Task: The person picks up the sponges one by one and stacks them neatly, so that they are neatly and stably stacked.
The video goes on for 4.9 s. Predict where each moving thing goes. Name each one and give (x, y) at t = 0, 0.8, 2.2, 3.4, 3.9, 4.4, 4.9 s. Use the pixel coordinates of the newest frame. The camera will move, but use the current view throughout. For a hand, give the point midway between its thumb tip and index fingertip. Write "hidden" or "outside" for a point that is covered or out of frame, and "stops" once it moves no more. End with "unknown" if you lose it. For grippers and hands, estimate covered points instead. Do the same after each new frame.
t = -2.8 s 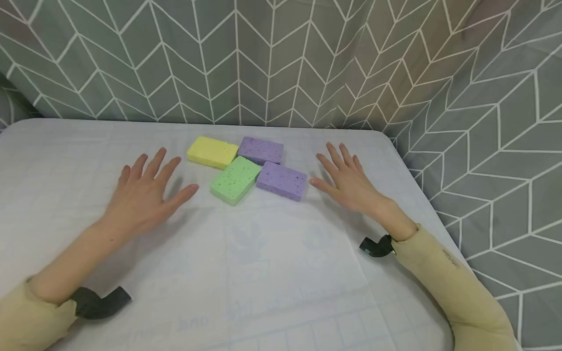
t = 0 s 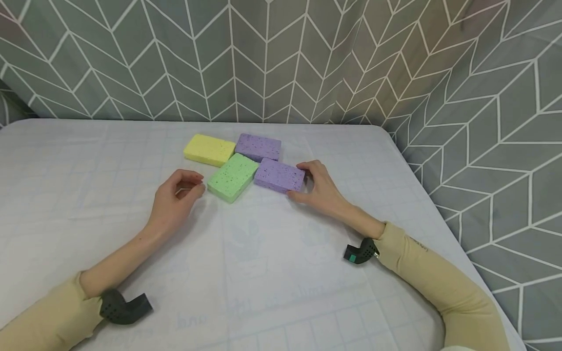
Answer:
purple sponge: (279, 175) (280, 175) (281, 178) (275, 186) (271, 192) (267, 197) (264, 203)
left hand: (197, 180) (203, 187) (207, 190) (211, 193) (213, 196) (217, 198) (223, 205)
right hand: (292, 181) (292, 181) (292, 179) (287, 187) (283, 192) (280, 197) (276, 202)

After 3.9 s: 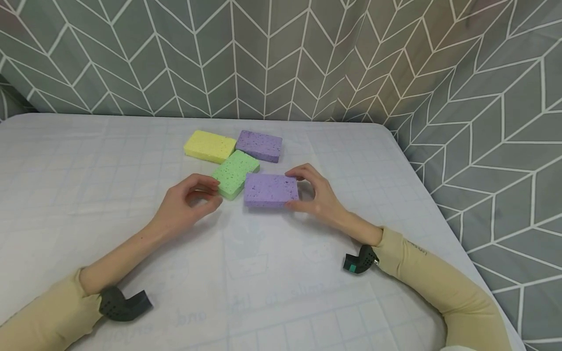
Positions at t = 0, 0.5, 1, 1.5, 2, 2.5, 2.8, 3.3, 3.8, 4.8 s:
purple sponge: (271, 190) (268, 195) (264, 201) (263, 203) (261, 207) (259, 211) stops
left hand: (214, 193) (217, 196) (223, 202) (227, 207) (230, 211) stops
right hand: (284, 190) (281, 195) (277, 200) (275, 201) (274, 205) (273, 209) stops

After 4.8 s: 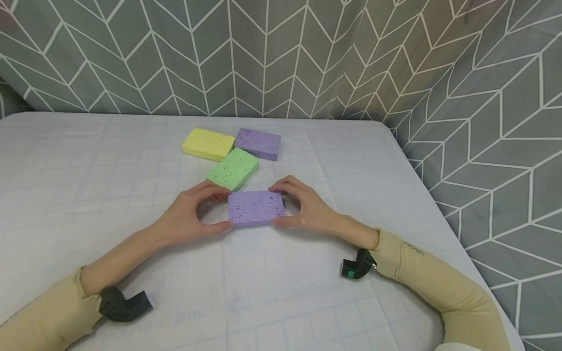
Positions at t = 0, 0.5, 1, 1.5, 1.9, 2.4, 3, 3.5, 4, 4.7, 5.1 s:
left hand: (228, 211) (213, 193) (206, 184) (209, 183) (212, 183) (217, 182) (218, 181) (217, 182) (216, 181) stops

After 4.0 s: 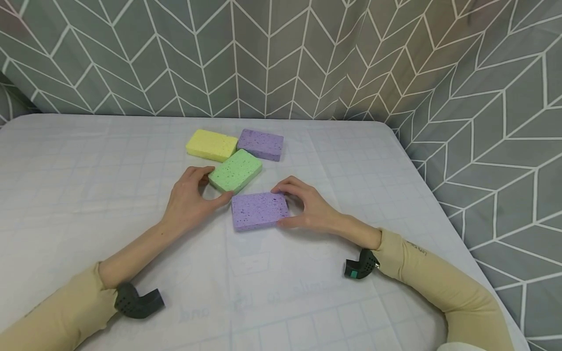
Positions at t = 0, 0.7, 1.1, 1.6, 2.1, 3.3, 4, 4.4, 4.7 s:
green sponge: (235, 173) (235, 173) (235, 172) (239, 173) (249, 182) (257, 195) stops
left hand: (219, 182) (218, 181) (217, 179) (218, 181) (222, 187) (228, 199) stops

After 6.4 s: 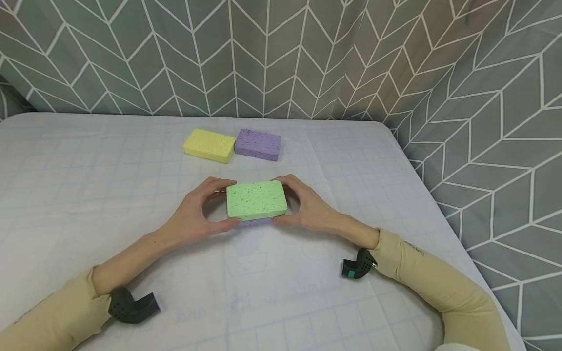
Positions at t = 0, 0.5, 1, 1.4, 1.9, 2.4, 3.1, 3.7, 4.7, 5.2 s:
right hand: (268, 203) (268, 202) (267, 201) (270, 192) (284, 176) (286, 164) (280, 150) stops

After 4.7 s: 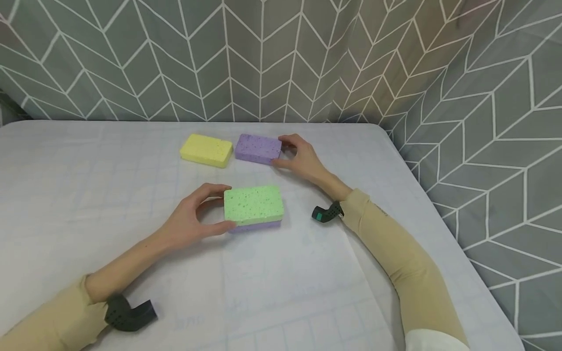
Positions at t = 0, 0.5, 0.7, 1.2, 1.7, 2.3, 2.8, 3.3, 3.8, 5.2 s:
purple sponge: (258, 149) (260, 150) (261, 152) (264, 156) (267, 161) (269, 164) (268, 165) (266, 167) (265, 171) (256, 189)
right hand: (273, 149) (275, 150) (277, 151) (280, 156) (285, 161) (288, 164) (287, 165) (287, 167) (287, 170) (279, 185)

